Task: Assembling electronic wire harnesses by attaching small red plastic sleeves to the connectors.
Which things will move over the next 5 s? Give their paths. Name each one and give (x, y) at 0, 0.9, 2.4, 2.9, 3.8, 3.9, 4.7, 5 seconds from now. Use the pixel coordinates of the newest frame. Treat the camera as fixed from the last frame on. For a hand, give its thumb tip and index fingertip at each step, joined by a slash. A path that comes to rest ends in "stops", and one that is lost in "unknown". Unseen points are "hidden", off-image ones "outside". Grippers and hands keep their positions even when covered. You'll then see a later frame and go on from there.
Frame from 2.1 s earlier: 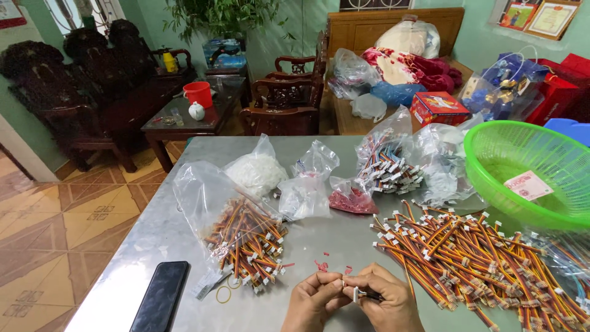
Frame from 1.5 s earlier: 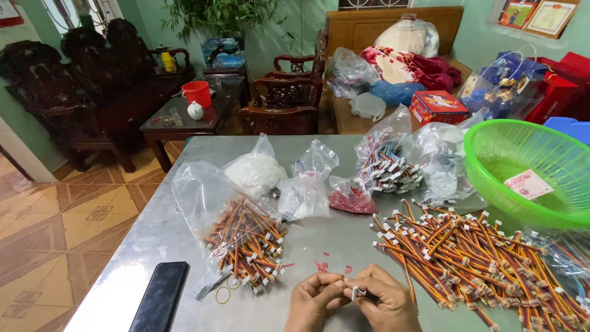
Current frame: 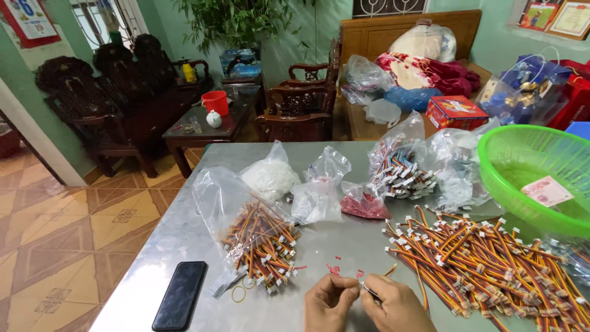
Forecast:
black tool with white connector tip: (371, 292) (372, 265) (384, 287) (379, 298) (366, 294) (373, 289) (392, 275) (405, 264)
orange-red wire harness: hidden (235, 268) (357, 272) (374, 284) (367, 287) (374, 286) (379, 269) (412, 284)
left hand: (355, 289)/(355, 285) (237, 260)/(241, 249) (335, 276)/(338, 272) (349, 285)/(350, 280) (350, 287)/(351, 282) (350, 286)/(350, 283) (325, 273)/(327, 264) (265, 268)/(274, 262)
right hand: (366, 293)/(381, 299) (373, 270)/(363, 269) (390, 296)/(371, 279) (371, 289)/(361, 279) (354, 300)/(348, 277) (365, 297)/(370, 294) (387, 279)/(390, 280) (397, 273)/(400, 272)

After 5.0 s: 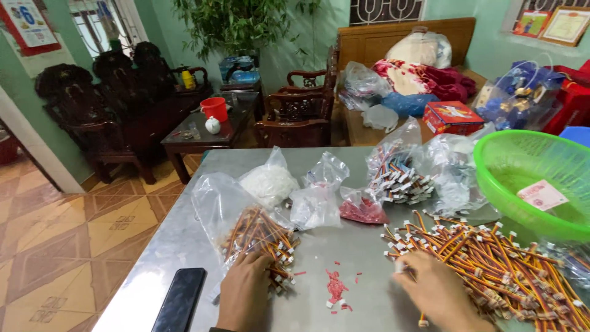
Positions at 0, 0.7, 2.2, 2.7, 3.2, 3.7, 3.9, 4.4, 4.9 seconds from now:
black tool with white connector tip: (404, 268) (375, 283) (387, 306) (381, 303) (379, 305) (372, 302) (368, 301) (384, 294) (379, 305)
orange-red wire harness: hidden hidden (368, 279) (369, 293) (369, 293) (392, 287) (391, 286) (369, 294) (357, 302)
left hand: (265, 273)/(274, 267) (265, 261)/(275, 243) (340, 283)/(341, 276) (357, 294)/(356, 290) (355, 296)/(355, 293) (361, 300)/(357, 297) (363, 303)/(358, 298) (352, 294)/(353, 292) (349, 285)/(356, 300)
right hand: (396, 277)/(399, 276) (381, 281)/(369, 274) (379, 297)/(368, 283) (372, 297)/(359, 290) (373, 305)/(357, 293) (371, 303)/(384, 308) (372, 305)/(383, 310) (371, 305)/(372, 284) (366, 312)/(383, 320)

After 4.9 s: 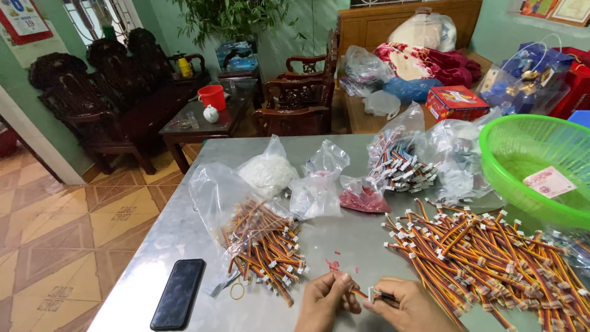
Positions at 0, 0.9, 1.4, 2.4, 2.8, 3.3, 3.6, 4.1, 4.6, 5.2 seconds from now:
black tool with white connector tip: (379, 295) (408, 277) (364, 268) (398, 270) (382, 287) (383, 289) (376, 292) (374, 286) (382, 282) (373, 277)
orange-red wire harness: (357, 292) (400, 275) hidden hidden hidden hidden hidden hidden hidden hidden
orange-red wire harness: hidden hidden (323, 250) (363, 239) (366, 274) (369, 280) (363, 280) (368, 282) (369, 271) hidden
left hand: (348, 275)/(356, 290) (265, 241)/(264, 225) (319, 249)/(313, 246) (328, 263)/(329, 257) (350, 277)/(352, 270) (357, 282)/(358, 277) (355, 280)/(357, 276) (360, 284)/(357, 280) (352, 276)/(351, 273) (281, 262)/(284, 258)
right hand: (366, 302)/(383, 309) (409, 282)/(407, 285) (361, 273)/(356, 270) (386, 266)/(379, 255) (378, 282)/(365, 271) (362, 286)/(361, 280) (365, 288)/(355, 275) (371, 283)/(384, 291) (366, 290)/(372, 262) (373, 280)/(363, 278)

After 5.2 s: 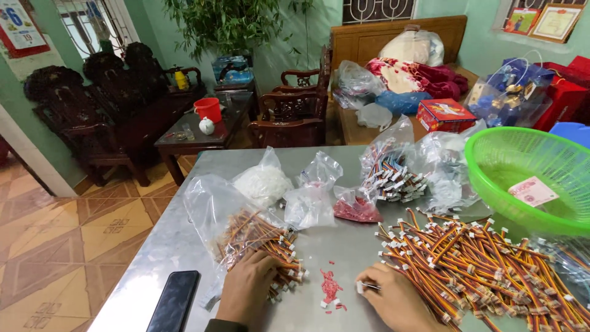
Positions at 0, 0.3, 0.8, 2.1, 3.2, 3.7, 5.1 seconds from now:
black tool with white connector tip: (367, 287) (339, 263) (370, 275) (372, 299) (389, 273) (367, 280) (379, 299)
orange-red wire harness: hidden (276, 241) (268, 234) (362, 289) (370, 268) hidden hidden
left hand: (276, 273)/(279, 269) (276, 254)/(279, 245) (268, 240)/(268, 235) (352, 290)/(354, 285) (331, 275)/(333, 270) (270, 272)/(276, 266) (344, 284)/(344, 277)
right hand: (368, 290)/(358, 288) (341, 265)/(332, 261) (365, 276)/(360, 273) (372, 297)/(354, 285) (389, 276)/(387, 275) (364, 285)/(360, 282) (368, 286)/(364, 278)

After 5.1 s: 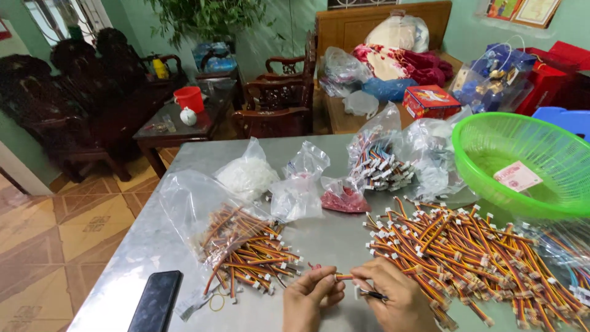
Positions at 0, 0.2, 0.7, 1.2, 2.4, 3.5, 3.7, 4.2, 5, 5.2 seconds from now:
black tool with white connector tip: (369, 294) (365, 295) (357, 292) (354, 287) (338, 279) (371, 288) (367, 291) (364, 286) (351, 285) (351, 284)
orange-red wire harness: (348, 277) (354, 282) (348, 282) (381, 279) hidden hidden hidden hidden hidden hidden
orange-red wire harness: hidden hidden hidden hidden (281, 251) (346, 275) (351, 280) (350, 282) (377, 277) (375, 276)
left hand: (333, 279)/(333, 271) (338, 282)/(339, 275) (339, 283)/(340, 277) (348, 286)/(345, 283) (276, 256)/(276, 246) (326, 276)/(328, 270) (333, 280)/(334, 273) (340, 282)/(342, 277) stops
right hand: (357, 281)/(352, 273) (361, 287)/(347, 277) (342, 293)/(337, 276) (356, 287)/(370, 295) (338, 285)/(330, 280) (354, 280)/(351, 272) (356, 281)/(351, 273) (343, 287)/(342, 280) (354, 287)/(365, 294) (353, 285)/(364, 293)

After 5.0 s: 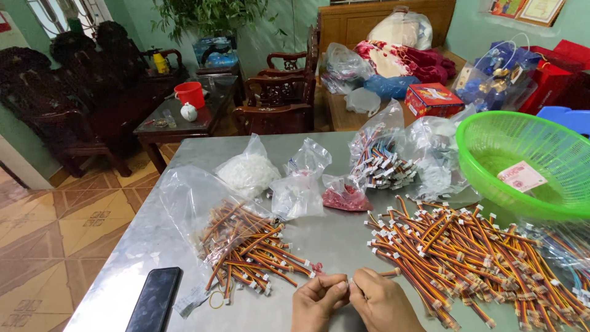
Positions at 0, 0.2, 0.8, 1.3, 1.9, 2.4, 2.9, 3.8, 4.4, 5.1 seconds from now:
black tool with white connector tip: (352, 283) (351, 283) (371, 265) (350, 275) (362, 277) (378, 272) (372, 289) (369, 292) (361, 292) (367, 275)
orange-red wire harness: hidden hidden hidden (281, 231) (285, 248) (332, 254) (350, 269) (350, 273) (350, 281) (352, 285)
left hand: (345, 285)/(345, 279) (343, 284)/(344, 279) (308, 267)/(311, 259) (284, 246)/(289, 234) (293, 249)/(289, 243) (317, 256)/(321, 250) (335, 275)/(332, 272) (331, 275)/(331, 269) (340, 282)/(340, 277) (338, 282)/(336, 280)
right hand: (355, 286)/(366, 293) (354, 284)/(365, 291) (370, 272)/(366, 272) (342, 278)/(339, 276) (362, 280)/(354, 281) (382, 269)/(365, 262) (378, 279)/(360, 269) (362, 287)/(351, 267) (366, 292)/(343, 283) (363, 276)/(371, 282)

